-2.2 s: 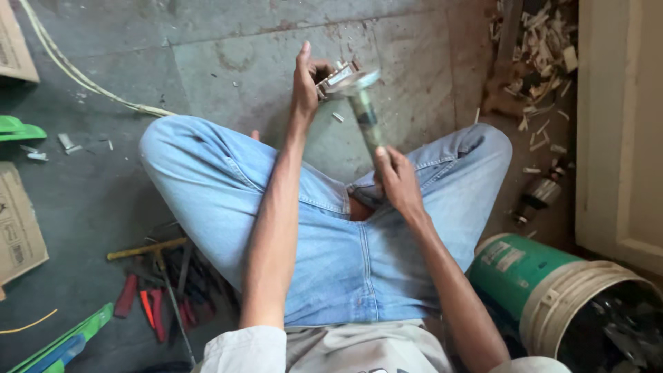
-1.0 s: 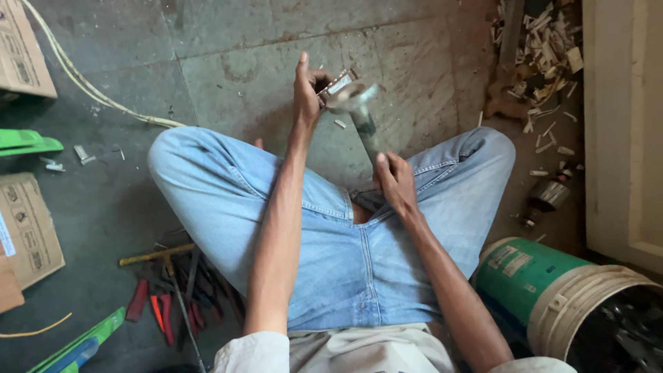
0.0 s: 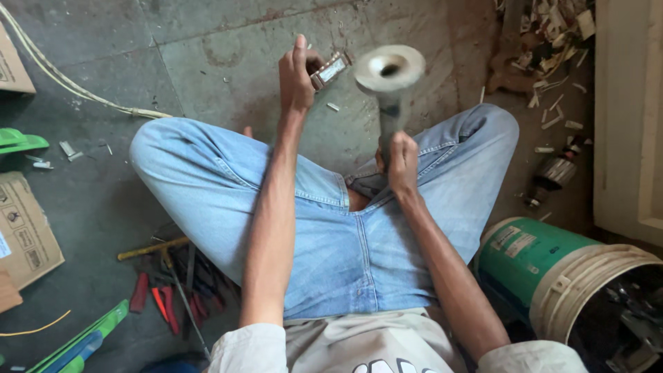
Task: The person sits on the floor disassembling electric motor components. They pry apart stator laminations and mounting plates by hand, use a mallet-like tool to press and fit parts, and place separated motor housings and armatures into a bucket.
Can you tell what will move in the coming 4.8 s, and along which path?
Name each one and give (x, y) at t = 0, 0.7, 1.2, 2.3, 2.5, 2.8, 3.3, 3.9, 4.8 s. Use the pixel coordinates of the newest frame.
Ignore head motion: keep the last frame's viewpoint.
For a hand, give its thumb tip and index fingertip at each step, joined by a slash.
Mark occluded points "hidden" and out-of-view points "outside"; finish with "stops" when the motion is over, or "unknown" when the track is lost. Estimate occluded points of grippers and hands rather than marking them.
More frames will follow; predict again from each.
flanged metal shaft mallet: (391, 112) (383, 108) (386, 125) (379, 109) (389, 124) (385, 132) (383, 127) (375, 103) (380, 96)
stator lamination stack: (330, 69) (328, 69) (333, 73) (317, 63) (329, 69) (326, 68) (326, 69) (320, 66) (308, 68)
left hand: (298, 30)/(325, 66) (304, 35)/(319, 66) (313, 41)/(325, 70) (276, 26)/(314, 56) (288, 32)/(323, 61) (288, 33)/(321, 61) (292, 39)/(320, 64) (282, 31)/(314, 60) (253, 24)/(304, 60)
right hand: (394, 127)/(381, 149) (390, 134)/(383, 155) (389, 142)/(382, 156) (386, 133)/(378, 154) (390, 137)/(378, 156) (388, 143)/(376, 159) (385, 136)/(373, 156) (382, 125)/(373, 150) (384, 117)/(374, 144)

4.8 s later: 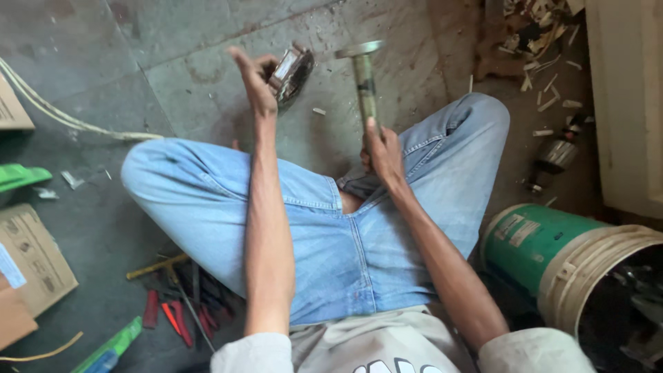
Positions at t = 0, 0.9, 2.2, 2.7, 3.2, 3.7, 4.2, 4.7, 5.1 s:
flanged metal shaft mallet: (366, 93) (344, 107) (338, 107) (366, 96) (357, 104) (353, 118) (377, 97) (378, 70) (387, 78)
stator lamination stack: (290, 74) (293, 80) (294, 79) (301, 80) (310, 68) (308, 73) (309, 73) (309, 84) (307, 84)
left hand: (230, 36)/(287, 66) (254, 44)/(296, 78) (242, 47)/(302, 75) (281, 32)/(302, 79) (291, 36)/(307, 72) (273, 42)/(306, 59) (270, 39)/(307, 61) (258, 51)/(306, 77) (294, 46)/(304, 80)
right hand: (372, 114)/(366, 141) (355, 132)/(361, 149) (351, 126)/(355, 151) (371, 115)/(360, 139) (365, 126)/(359, 147) (366, 141)/(365, 158) (382, 119)/(370, 139) (355, 104)/(387, 66) (297, 110)/(304, 85)

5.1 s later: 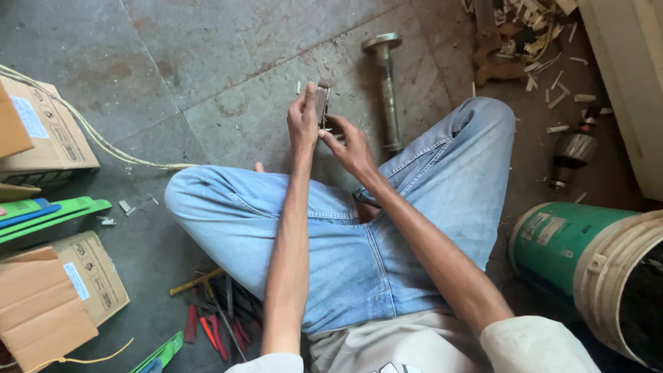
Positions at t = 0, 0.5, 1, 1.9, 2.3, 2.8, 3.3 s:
stator lamination stack: (320, 105) (319, 107) (307, 108) (317, 111) stops
thin slotted lamination plate: hidden (329, 117) (380, 120) (363, 132) (358, 142) (356, 126) (363, 131)
left hand: (304, 73)/(317, 102) (296, 79)/(307, 112) (271, 76)/(299, 103) (346, 120)/(342, 118) (346, 125)/(350, 124) (356, 133)/(358, 120) (359, 138)/(357, 118)
right hand: (312, 126)/(317, 105) (332, 130)/(333, 118) (401, 98)/(391, 95) (371, 132)/(368, 117) (356, 154)/(355, 131) (357, 146)/(357, 133) (379, 128)/(367, 124)

